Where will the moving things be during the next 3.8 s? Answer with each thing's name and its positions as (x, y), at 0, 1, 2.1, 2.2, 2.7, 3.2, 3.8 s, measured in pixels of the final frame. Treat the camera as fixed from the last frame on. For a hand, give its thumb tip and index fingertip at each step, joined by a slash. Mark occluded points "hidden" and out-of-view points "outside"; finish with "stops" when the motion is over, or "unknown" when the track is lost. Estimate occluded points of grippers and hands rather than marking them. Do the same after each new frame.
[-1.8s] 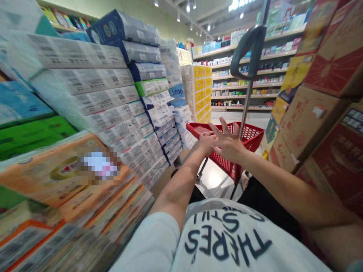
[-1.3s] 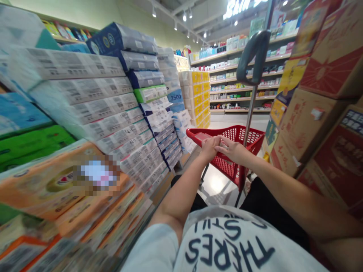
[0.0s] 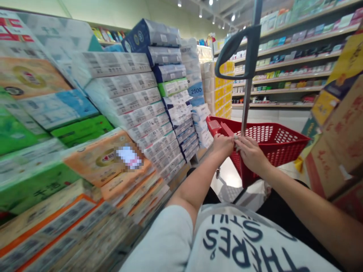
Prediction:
left hand: (234, 142)/(233, 144) (218, 136)/(216, 142) (220, 137)/(220, 138) (220, 137)/(219, 138) (221, 137)/(220, 139) (221, 137)/(220, 137) (221, 138)/(220, 140)
right hand: (242, 149)/(233, 140) (232, 147)/(228, 136) (239, 146)/(233, 142) (234, 145)/(227, 140) (236, 146)/(230, 141) (238, 147)/(232, 140) (241, 148)/(234, 145)

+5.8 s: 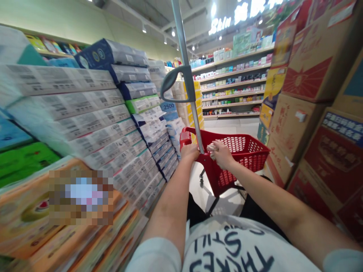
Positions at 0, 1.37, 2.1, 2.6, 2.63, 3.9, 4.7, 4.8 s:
left hand: (198, 149)/(198, 150) (207, 147)/(200, 150) stops

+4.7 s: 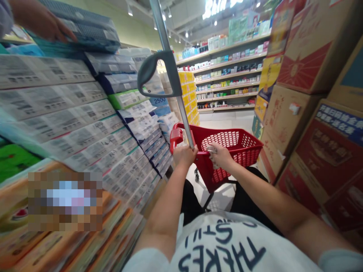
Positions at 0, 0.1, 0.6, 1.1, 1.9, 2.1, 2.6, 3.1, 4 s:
bunch of keys: hidden (206, 153) (200, 160) (204, 157) (213, 156) (208, 157) (214, 159) (212, 161) (211, 160)

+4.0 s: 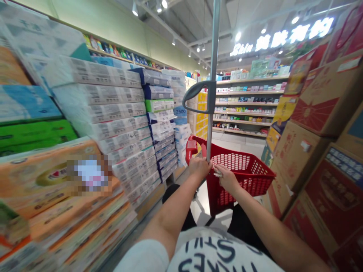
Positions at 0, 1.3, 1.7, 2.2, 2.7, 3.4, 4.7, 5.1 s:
bunch of keys: (217, 173) (221, 173) (221, 172) (223, 174) (227, 173) (216, 172) (215, 170) (220, 172)
left hand: (211, 160)/(205, 162) (210, 160)/(204, 162) (211, 160)/(205, 162) (210, 160)/(204, 162) (207, 157)/(202, 158) stops
right hand: (220, 174)/(212, 166) (224, 175)/(216, 168) (226, 175)/(218, 169) (225, 174)/(219, 169) (229, 174)/(224, 171) (223, 173)/(218, 169) (218, 171)/(214, 169) (221, 171)/(217, 168)

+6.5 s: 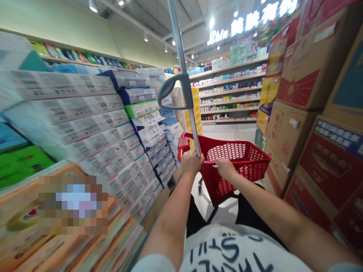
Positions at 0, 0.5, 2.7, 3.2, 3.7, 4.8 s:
red shopping cart with metal pole: (225, 164) (225, 164) hidden hidden (192, 158) (214, 161)

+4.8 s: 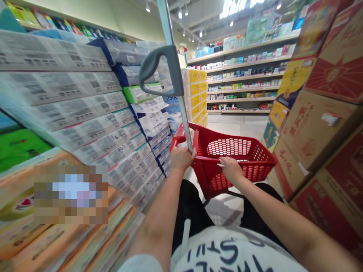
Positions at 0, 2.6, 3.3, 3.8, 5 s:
red shopping cart with metal pole: (224, 159) (204, 156) (229, 162) (230, 158) (233, 156)
bunch of keys: (221, 164) (210, 169) (217, 166) (223, 165) (222, 162)
left hand: (194, 149)/(189, 153) (196, 152)/(193, 156) (197, 151)/(192, 153) (199, 148)/(191, 152) (205, 147)/(198, 151)
right hand: (223, 164)/(217, 160) (210, 169)/(203, 160) (219, 165)/(213, 160) (224, 163)/(219, 159) (223, 163)/(218, 156)

